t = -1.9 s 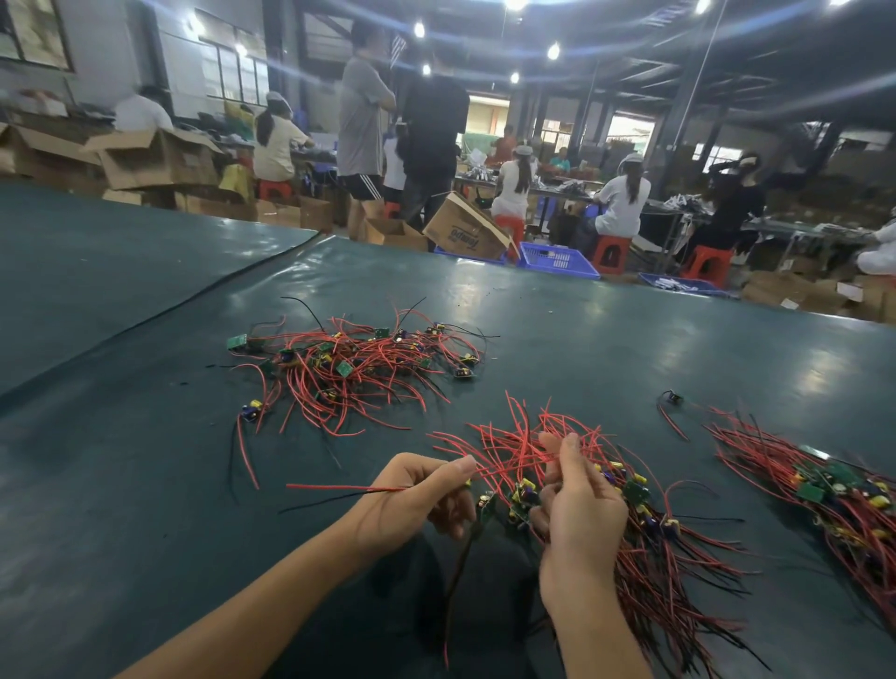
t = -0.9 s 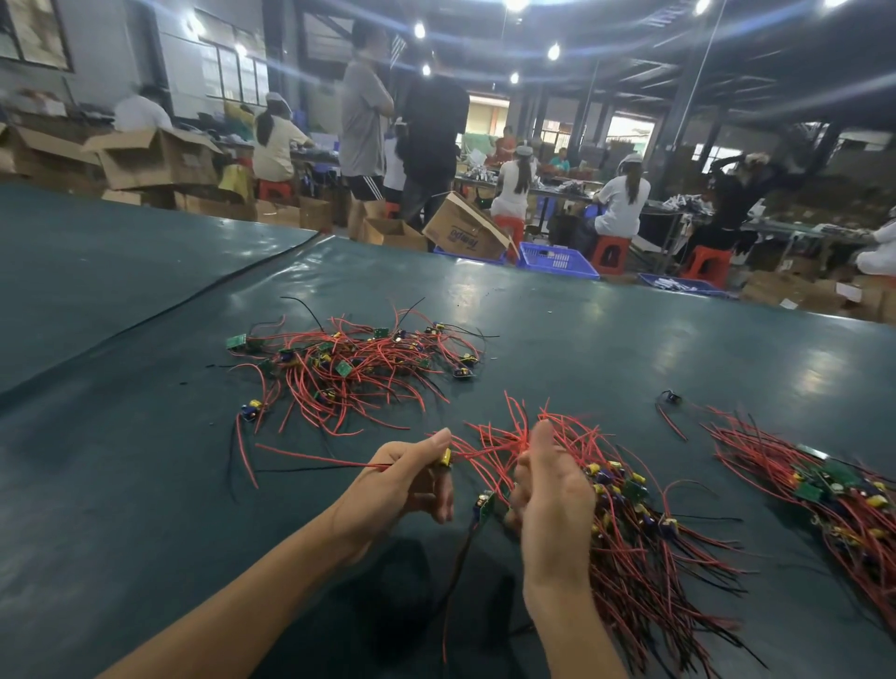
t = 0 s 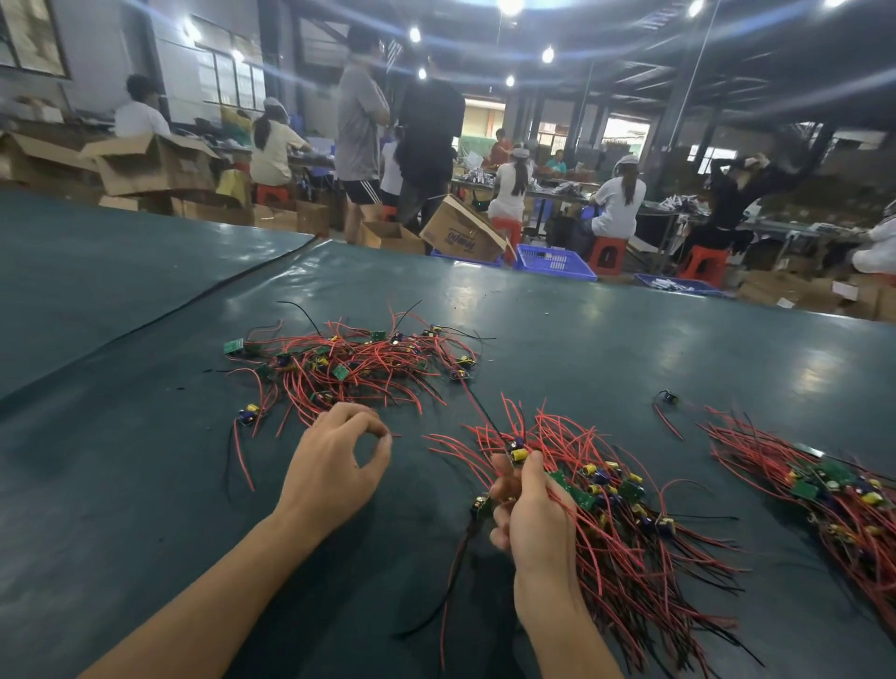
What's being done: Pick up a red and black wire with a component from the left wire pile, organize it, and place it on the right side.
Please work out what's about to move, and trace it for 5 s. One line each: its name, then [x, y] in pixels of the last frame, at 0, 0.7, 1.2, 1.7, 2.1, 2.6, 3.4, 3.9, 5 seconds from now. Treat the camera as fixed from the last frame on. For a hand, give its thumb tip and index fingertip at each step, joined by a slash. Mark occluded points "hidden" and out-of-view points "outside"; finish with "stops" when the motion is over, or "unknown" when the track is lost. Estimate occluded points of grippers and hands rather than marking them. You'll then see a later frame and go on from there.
red and black wire with small circuit board: [325, 399] [325, 399] [450, 489] [425, 518] [473, 498] [459, 473] [454, 474] [460, 474] [441, 474]
left hand: [385, 443]/[383, 440] [370, 430]/[376, 413] [462, 463]/[484, 439] [469, 483]/[464, 452] [471, 488]/[452, 499] [452, 452]/[451, 504] [455, 448]/[472, 465] [476, 462]/[471, 496] [471, 454]/[467, 497]
right hand: [530, 449]/[483, 463] [538, 454]/[530, 459] [429, 496]/[429, 469] [446, 471]/[445, 482] [481, 451]/[475, 468] [506, 439]/[496, 455] [471, 452]/[454, 460] [472, 454]/[453, 465] [465, 449]/[445, 467]

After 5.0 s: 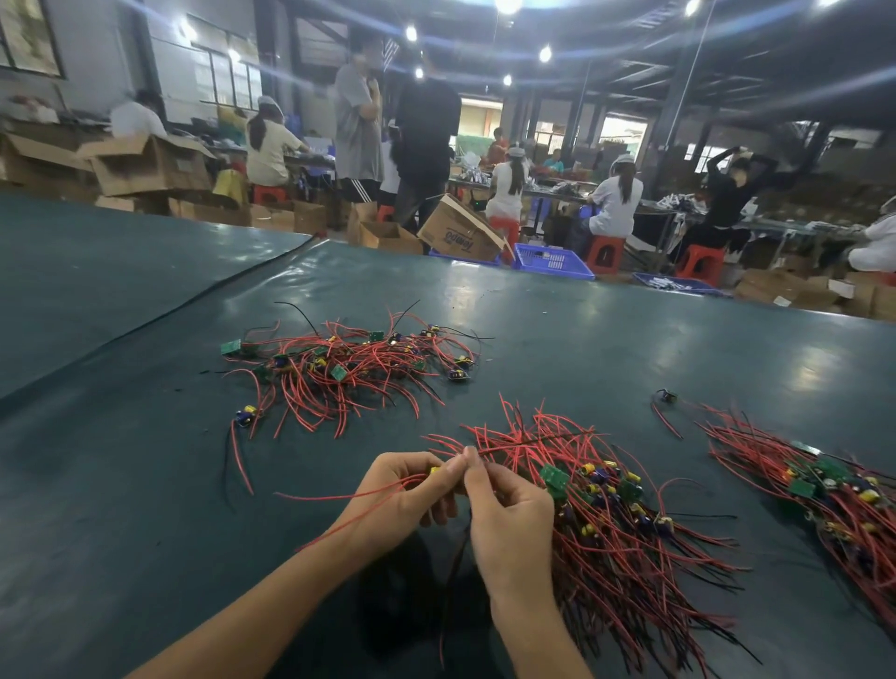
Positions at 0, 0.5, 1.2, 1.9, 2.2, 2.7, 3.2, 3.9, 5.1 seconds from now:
red and black wire with small circuit board: [440, 475] [465, 479] [422, 434] [440, 501] [448, 472] [440, 458] [439, 456] [454, 477] [547, 461]
left hand: [469, 454]/[465, 497] [484, 472]/[464, 511] [434, 429]/[445, 444] [453, 452]/[436, 525] [454, 459]/[436, 501] [459, 447]/[464, 501] [451, 444]/[448, 506] [470, 454]/[452, 525] [303, 426]/[277, 399]
right hand: [463, 449]/[443, 468] [560, 437]/[542, 442] [560, 426]/[540, 435] [447, 451]/[421, 484] [466, 449]/[448, 460] [469, 447]/[447, 456] [559, 430]/[537, 434] [553, 434]/[529, 441] [582, 460]/[524, 465]

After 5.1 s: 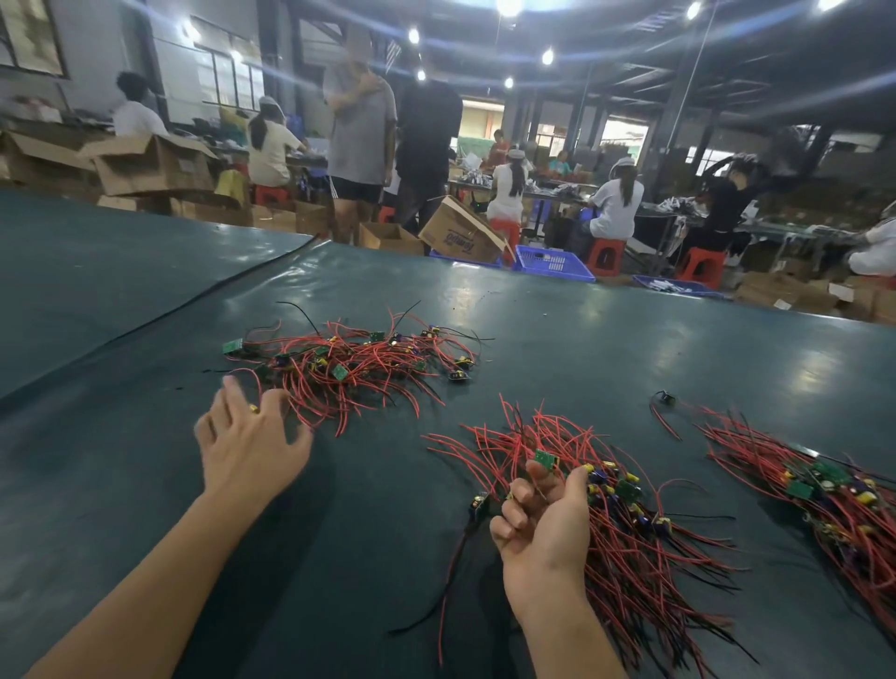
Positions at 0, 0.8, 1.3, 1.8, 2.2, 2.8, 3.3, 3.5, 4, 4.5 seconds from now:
red and black wire with small circuit board: hidden [283, 406] [316, 403] [377, 394] [452, 460] [473, 455] [456, 450] [448, 461] [437, 442] [444, 450]
left hand: [304, 425]/[279, 398] [302, 398]/[312, 393] [304, 405]/[298, 393] [370, 404]/[377, 382] [447, 448]/[456, 445] [461, 462]/[455, 461] [433, 429]/[454, 439] [445, 437]/[466, 459] [434, 417]/[439, 460] [444, 429]/[448, 469]
right hand: [581, 459]/[523, 464] [554, 441]/[516, 440] [540, 436]/[505, 436] [516, 435]/[477, 449] [457, 450]/[442, 453] [496, 444]/[470, 453] [480, 444]/[453, 458] [463, 447]/[439, 442] [537, 439]/[519, 437] [454, 447]/[434, 477]

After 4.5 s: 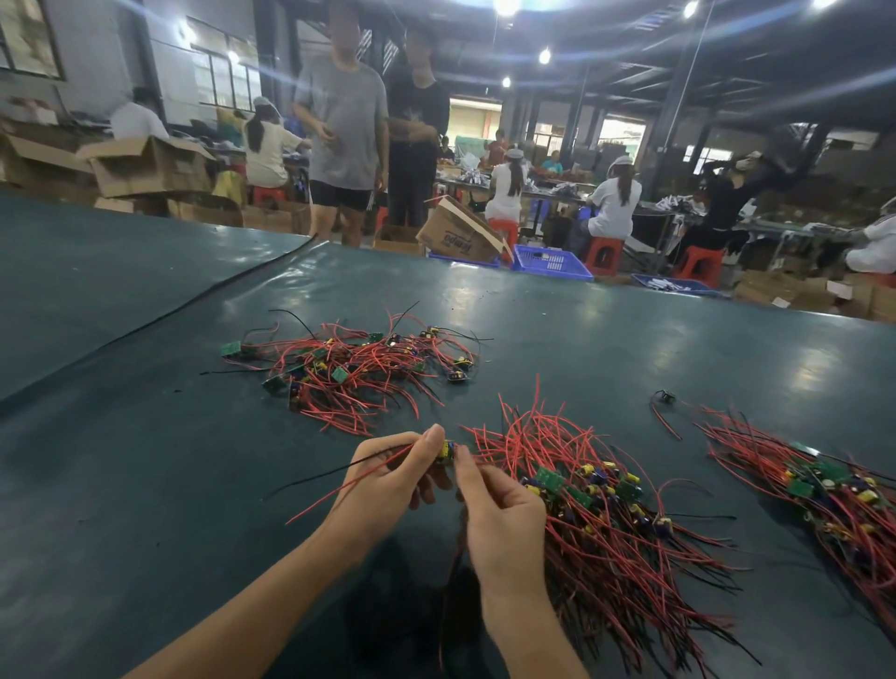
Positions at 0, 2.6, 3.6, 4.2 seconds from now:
red and black wire with small circuit board: [445, 451] [447, 462] [449, 458] [447, 482]
left hand: [445, 429]/[449, 470] [463, 434]/[453, 502] [460, 439]/[451, 499] [445, 428]/[457, 497]
right hand: [455, 448]/[435, 478] [501, 443]/[482, 453] [551, 436]/[534, 437] [469, 447]/[439, 520]

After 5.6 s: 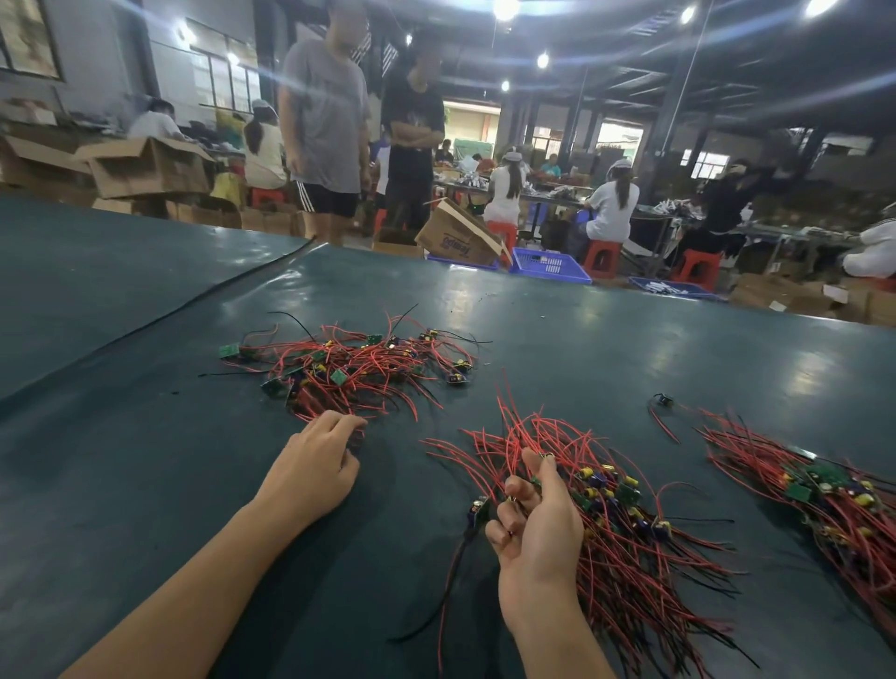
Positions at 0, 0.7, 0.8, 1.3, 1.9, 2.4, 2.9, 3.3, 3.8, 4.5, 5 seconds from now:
red and black wire with small circuit board: [319, 424] [355, 448] [361, 453] [398, 477] [422, 454] [430, 461] [447, 492] [464, 483] [461, 475] [456, 486] [452, 485]
left hand: [351, 446]/[364, 416] [460, 477]/[475, 451] [463, 482]/[480, 455] [431, 450]/[451, 420] [422, 443]/[444, 454] [433, 442]/[455, 476] [445, 472]/[468, 516] [454, 501]/[473, 483] [450, 461]/[469, 468] [457, 454]/[473, 476] [455, 456]/[467, 485]
right hand: [540, 454]/[517, 449] [451, 492]/[437, 486] [437, 503]/[427, 502] [441, 477]/[427, 488] [513, 444]/[488, 437] [506, 444]/[452, 446] [462, 459]/[438, 469] [488, 449]/[457, 464] [488, 455]/[454, 489] [486, 454]/[451, 471] [480, 458]/[452, 473]

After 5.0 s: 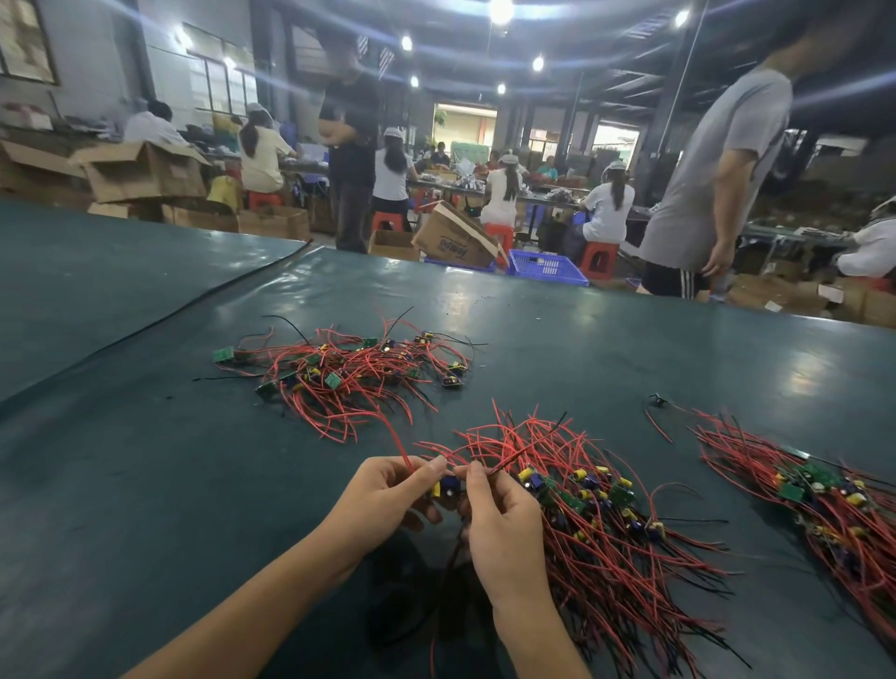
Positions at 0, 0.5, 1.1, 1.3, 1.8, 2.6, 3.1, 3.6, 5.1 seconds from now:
red and black wire with small circuit board: [445, 487] [447, 488] [451, 479] [451, 477] [413, 437] [437, 508] [431, 470] [431, 456] [531, 462]
left hand: [447, 458]/[459, 487] [449, 463]/[458, 487] [455, 462]/[457, 493] [451, 459]/[451, 487] [415, 418]/[422, 444] [444, 459]/[466, 516] [471, 468]/[476, 494] [455, 459]/[433, 504] [377, 461]/[373, 422]
right hand: [473, 460]/[445, 475] [468, 458]/[457, 486] [463, 465]/[431, 489] [470, 461]/[455, 515] [544, 449]/[530, 494] [435, 469]/[411, 495] [462, 452]/[437, 466] [518, 440]/[499, 441] [556, 460]/[518, 488]

